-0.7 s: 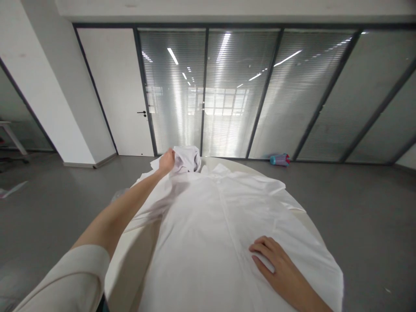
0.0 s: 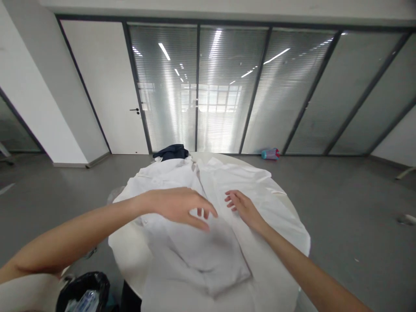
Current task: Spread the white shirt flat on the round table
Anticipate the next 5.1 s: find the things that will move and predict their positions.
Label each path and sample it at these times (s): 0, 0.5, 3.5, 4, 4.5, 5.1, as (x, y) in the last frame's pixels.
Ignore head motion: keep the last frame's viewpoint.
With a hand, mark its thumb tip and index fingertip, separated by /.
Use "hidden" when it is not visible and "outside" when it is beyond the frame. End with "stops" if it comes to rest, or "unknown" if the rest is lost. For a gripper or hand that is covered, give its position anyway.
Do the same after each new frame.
white button-up shirt: (192, 232) (189, 226) (176, 223) (185, 223) (176, 223) (183, 232)
left hand: (209, 224)/(215, 216) (175, 178)/(171, 179) (174, 158)/(174, 152) (202, 175)/(200, 175) (120, 154)/(114, 152) (198, 183)/(195, 179)
right hand: (229, 195)/(224, 197) (187, 171)/(193, 173) (167, 175)/(166, 169) (222, 194)/(222, 184) (239, 199)/(241, 205) (242, 214)/(241, 216)

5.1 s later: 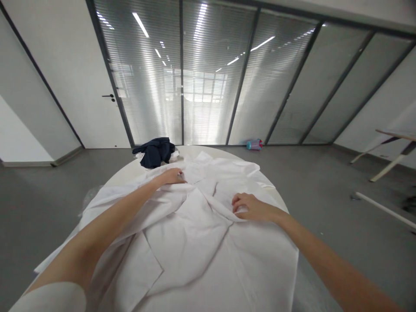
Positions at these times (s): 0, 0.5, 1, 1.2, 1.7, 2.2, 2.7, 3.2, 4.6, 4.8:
white button-up shirt: (172, 234) (170, 228) (179, 232) (180, 233) (171, 229) (193, 191) (187, 214) (187, 215) (216, 227) (215, 235)
left hand: (186, 182)/(183, 177) (173, 166)/(167, 166) (180, 176)/(178, 177) (181, 177)/(180, 179) (170, 178)/(173, 178) (185, 133)/(184, 140) (184, 160)/(183, 161) (187, 165)/(188, 161) outside/(259, 311) outside
right hand: (236, 215)/(234, 216) (253, 191)/(249, 192) (246, 189)/(257, 193) (217, 183)/(218, 182) (216, 171)/(215, 172) (244, 126)/(246, 116) (212, 156)/(210, 154) (211, 156)/(214, 154) (253, 177)/(257, 178) (258, 213)/(272, 222)

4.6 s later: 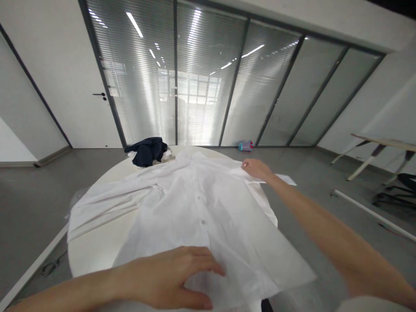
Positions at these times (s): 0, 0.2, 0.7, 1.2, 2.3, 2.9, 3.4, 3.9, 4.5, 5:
white button-up shirt: (203, 217) (202, 224) (201, 228) (202, 232) (201, 243) (201, 248) (203, 220) (200, 212) (203, 211) (207, 211)
left hand: outside/(232, 276) outside/(178, 297) (103, 309)/(128, 293) outside outside (157, 255)/(165, 249) (161, 178)/(160, 175) unknown
right hand: (239, 173)/(243, 174) (242, 204)/(254, 212) (267, 266)/(274, 264) (275, 276)/(267, 252) (288, 290)/(279, 280) (263, 247)/(255, 244) (226, 179)/(228, 184) (207, 164)/(208, 164) (219, 157)/(218, 158) (242, 166)/(243, 169)

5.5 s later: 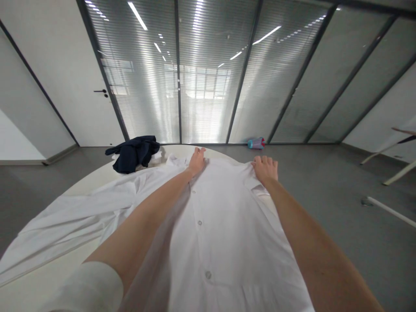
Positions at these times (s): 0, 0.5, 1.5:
left hand: (203, 158)/(205, 152) (239, 201)/(237, 181) (237, 200)/(236, 182)
right hand: (253, 163)/(256, 162) (250, 182)/(251, 171) (262, 177)/(259, 179)

